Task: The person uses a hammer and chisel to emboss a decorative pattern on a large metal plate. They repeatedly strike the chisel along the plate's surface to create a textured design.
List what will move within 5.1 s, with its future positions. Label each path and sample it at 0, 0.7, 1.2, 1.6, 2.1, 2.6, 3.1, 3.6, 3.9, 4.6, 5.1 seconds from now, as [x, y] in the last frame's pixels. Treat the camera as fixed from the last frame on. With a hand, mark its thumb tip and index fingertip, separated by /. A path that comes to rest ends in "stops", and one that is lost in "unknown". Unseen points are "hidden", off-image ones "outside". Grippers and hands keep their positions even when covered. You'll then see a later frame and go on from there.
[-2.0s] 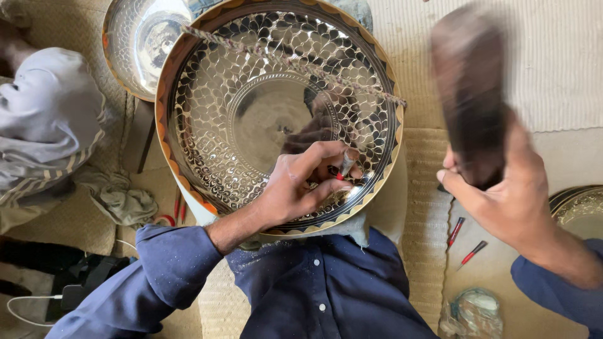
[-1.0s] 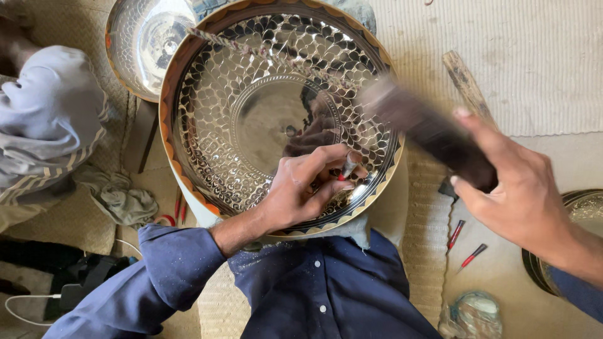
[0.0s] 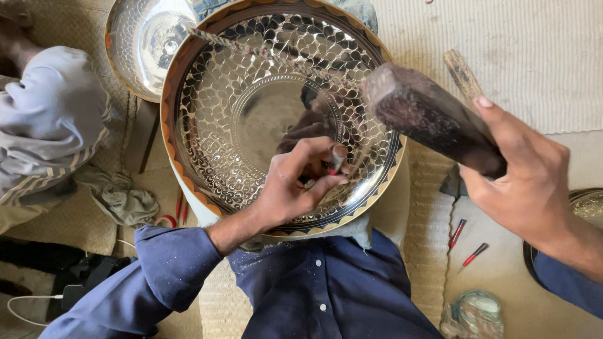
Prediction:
dark wooden mallet stick: [450, 130] [441, 113] [419, 125] [414, 139] [431, 113] [439, 147] [413, 137] [471, 184] [493, 193] [572, 262] [497, 195]
small metal chisel with red band: [335, 163] [332, 162] [336, 164] [338, 164] [339, 165] [338, 167] [335, 162] [347, 155] [368, 179] [367, 197] [366, 198]
left hand: [338, 176]/[332, 144] [338, 177]/[333, 147] [338, 178]/[335, 154] [339, 177]/[337, 153] [338, 177]/[339, 147] [339, 177]/[340, 149] [335, 171]/[338, 147] [352, 178]/[355, 136] [363, 204]/[381, 162] [356, 213]/[385, 185] [358, 214]/[385, 185]
right hand: [465, 154]/[482, 96] [442, 154]/[444, 97] [445, 152]/[427, 100] [454, 156]/[420, 110] [450, 158]/[429, 100] [456, 149]/[420, 107] [448, 164]/[435, 116] [404, 206]/[437, 186] [431, 228]/[459, 203] [495, 239]/[546, 222] [491, 227]/[512, 181]

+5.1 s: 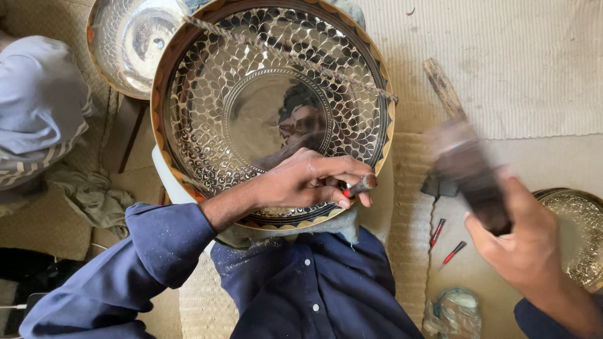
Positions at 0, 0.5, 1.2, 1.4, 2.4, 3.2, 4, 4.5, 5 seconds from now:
dark wooden mallet stick: [479, 186] [460, 193] [528, 167] [443, 180] [561, 157] [451, 173] [439, 164] [427, 154] [503, 107]
small metal chisel with red band: [357, 188] [357, 189] [357, 182] [355, 180] [350, 173] [345, 179] [349, 174] [339, 157] [347, 167]
left hand: [349, 205]/[375, 176] [348, 203]/[374, 176] [349, 198]/[372, 172] [352, 192]/[369, 162] [346, 191]/[360, 158] [345, 192]/[359, 158] [346, 190]/[359, 160] [344, 179]/[346, 146] [345, 184]/[353, 151]
right hand: [472, 218]/[492, 172] [473, 211]/[485, 163] [476, 199]/[493, 172] [461, 202]/[467, 161] [466, 185]/[505, 159] [466, 190]/[439, 136] [468, 183]/[442, 134] [463, 179]/[433, 125] [459, 163]/[470, 128]

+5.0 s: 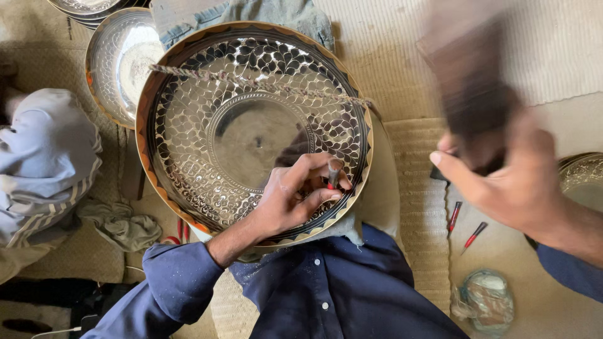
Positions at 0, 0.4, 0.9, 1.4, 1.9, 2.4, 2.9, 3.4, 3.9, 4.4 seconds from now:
dark wooden mallet stick: [474, 99] [417, 137] [412, 145] [434, 153] [437, 115] [417, 126] [420, 151] [403, 125] [415, 149] [399, 135]
small metal chisel with red band: [333, 176] [333, 176] [332, 177] [331, 178] [327, 172] [326, 175] [325, 176] [326, 172] [325, 176] [322, 170]
left hand: [334, 193]/[336, 160] [334, 193]/[338, 160] [334, 193]/[336, 163] [330, 192]/[334, 161] [330, 188]/[329, 159] [333, 189]/[329, 158] [330, 188]/[328, 158] [329, 187]/[329, 159] [329, 187]/[329, 159] [329, 185]/[324, 155]
right hand: [441, 159]/[441, 126] [449, 165]/[411, 119] [451, 167]/[417, 116] [456, 168]/[419, 114] [447, 161]/[437, 100] [459, 140]/[442, 94] [438, 158]/[399, 113] [440, 160]/[398, 112] [446, 152]/[397, 118] [438, 151]/[408, 103]

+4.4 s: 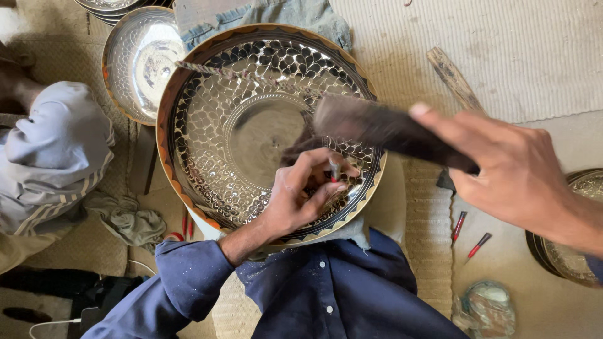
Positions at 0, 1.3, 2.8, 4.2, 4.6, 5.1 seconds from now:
dark wooden mallet stick: [415, 138] [400, 145] [468, 97] [421, 123] [431, 122] [443, 157]
right hand: [452, 157]/[426, 107] [439, 159]/[400, 119] [456, 158]/[444, 103] [440, 162]/[425, 116] [445, 162]/[430, 114] [460, 161]/[429, 120]

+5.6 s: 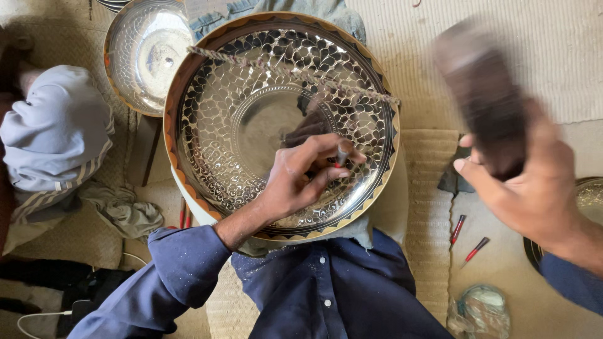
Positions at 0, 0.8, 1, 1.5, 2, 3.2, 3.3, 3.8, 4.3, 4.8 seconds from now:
dark wooden mallet stick: [488, 108] [443, 176] [483, 196] [477, 180] [428, 182] [442, 178] [464, 173] [453, 162] [431, 154] [447, 131]
small metal chisel with red band: [340, 157] [351, 164] [358, 175] [360, 172] [351, 175] [357, 175] [358, 166] [347, 158] [352, 162] [354, 161]
left hand: [339, 168]/[349, 146] [346, 176]/[364, 152] [342, 180]/[370, 159] [344, 181]/[371, 159] [344, 185]/[371, 160] [349, 185]/[368, 163] [348, 180]/[367, 159] [346, 171]/[355, 140] [346, 177]/[359, 153] [345, 176]/[363, 149]
right hand: [466, 161]/[475, 112] [404, 205]/[438, 181] [432, 214]/[485, 196] [449, 202]/[481, 173] [455, 197]/[481, 160] [471, 194]/[481, 152] [472, 190]/[485, 151] [486, 174]/[471, 136] [455, 179]/[452, 141] [452, 173]/[454, 125]

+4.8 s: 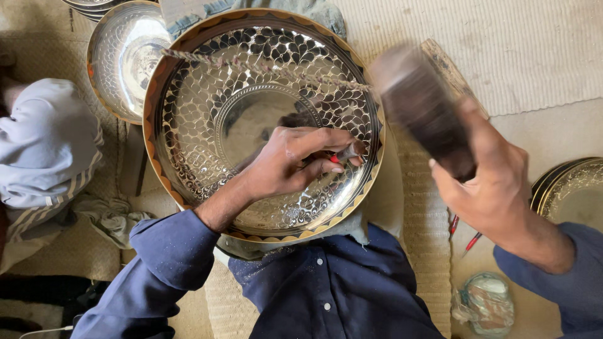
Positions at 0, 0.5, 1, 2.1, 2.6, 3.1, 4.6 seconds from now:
dark wooden mallet stick: [433, 118] [425, 149] [434, 127] [429, 146] [421, 173] [460, 178] [513, 210]
small metal chisel with red band: [344, 153] [337, 160] [343, 156] [320, 128] [317, 163] [315, 165] [364, 178]
left hand: [336, 169]/[352, 141] [332, 168]/[353, 141] [334, 168]/[352, 144] [328, 149]/[329, 117] [318, 183]/[320, 145] [319, 186]/[320, 146] [349, 186]/[381, 169]
right hand: [442, 160]/[439, 111] [447, 159]/[447, 108] [452, 160]/[439, 108] [428, 168]/[453, 131] [387, 206]/[410, 187] [403, 213]/[435, 188] [432, 230]/[483, 198]

